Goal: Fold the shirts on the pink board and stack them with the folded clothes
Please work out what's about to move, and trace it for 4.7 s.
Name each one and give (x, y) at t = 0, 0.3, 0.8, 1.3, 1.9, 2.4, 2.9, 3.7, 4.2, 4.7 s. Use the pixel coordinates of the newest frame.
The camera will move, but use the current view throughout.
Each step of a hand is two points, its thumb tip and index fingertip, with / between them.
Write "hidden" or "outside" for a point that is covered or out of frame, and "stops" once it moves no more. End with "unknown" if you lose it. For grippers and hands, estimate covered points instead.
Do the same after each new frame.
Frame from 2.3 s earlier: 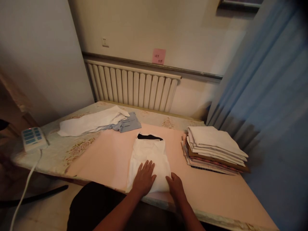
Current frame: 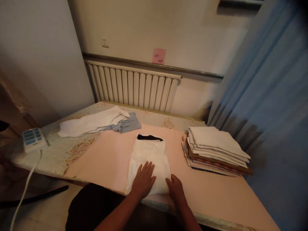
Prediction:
right hand: (167, 178)/(167, 182) (167, 178)/(167, 182) (167, 178)/(167, 182) (167, 178)/(168, 182) (167, 179)/(167, 181) (167, 179)/(167, 182) (168, 179)/(168, 182) (167, 179)/(167, 182) (172, 173)/(170, 167) (156, 171)/(153, 163)

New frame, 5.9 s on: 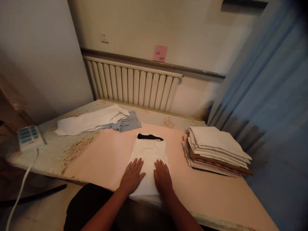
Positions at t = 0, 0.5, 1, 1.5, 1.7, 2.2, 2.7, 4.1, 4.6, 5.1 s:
left hand: (144, 173)/(144, 162) (140, 173)/(142, 162) (153, 174)/(157, 163) (153, 176)/(157, 163) (154, 177)/(157, 164) (153, 175)/(156, 163) (154, 175)/(156, 163) stops
right hand: (156, 170)/(154, 163) (156, 170)/(154, 163) (158, 171)/(156, 164) (164, 138)/(164, 141) (160, 137)/(161, 140) (158, 133)/(160, 132) (155, 133)/(156, 133) (157, 149)/(158, 147) (155, 145)/(156, 146) (156, 148)/(157, 148)

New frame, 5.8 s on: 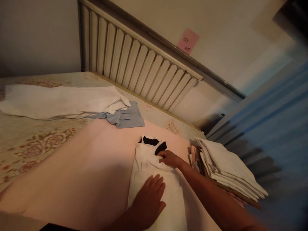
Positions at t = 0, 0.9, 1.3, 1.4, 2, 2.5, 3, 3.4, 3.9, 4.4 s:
left hand: (166, 203)/(167, 184) (154, 179)/(157, 167) (152, 179)/(158, 169) (152, 179)/(157, 169) (153, 178)/(158, 165) (152, 179)/(158, 180) (152, 180)/(158, 181) (152, 178)/(159, 177) (152, 179)/(157, 180) (153, 179)/(158, 180)
right hand: (160, 162)/(157, 160) (162, 173)/(162, 175) (162, 164)/(161, 163) (161, 162)/(159, 160) (157, 174)/(155, 176) (161, 164)/(161, 163) (163, 161)/(163, 163) (157, 165)/(152, 158) (157, 159)/(152, 153) (154, 150)/(152, 151)

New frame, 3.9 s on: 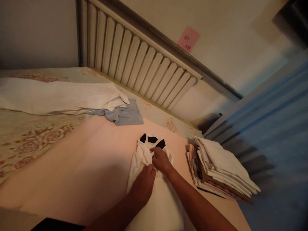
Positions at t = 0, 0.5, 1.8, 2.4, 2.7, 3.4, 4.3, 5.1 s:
right hand: (155, 156)/(151, 151) (152, 147)/(150, 148) (159, 160)/(158, 156) (164, 154)/(164, 158) (160, 155)/(160, 152) (155, 159)/(151, 159) (159, 155)/(157, 152) (155, 158)/(151, 156)

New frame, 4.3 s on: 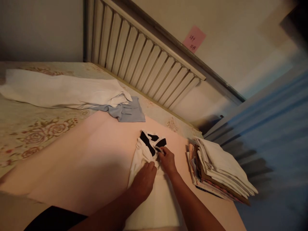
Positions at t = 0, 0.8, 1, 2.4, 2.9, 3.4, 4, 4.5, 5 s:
left hand: (152, 172)/(155, 175) (152, 173)/(156, 175) (152, 172)/(157, 172) (153, 176)/(158, 170) stops
right hand: (160, 152)/(158, 149) (157, 155)/(153, 153) (160, 157)/(156, 155) (160, 151)/(158, 149) (159, 149)/(156, 147) (155, 149)/(156, 152) (157, 154)/(156, 150) (156, 148)/(155, 151) (156, 162)/(151, 157)

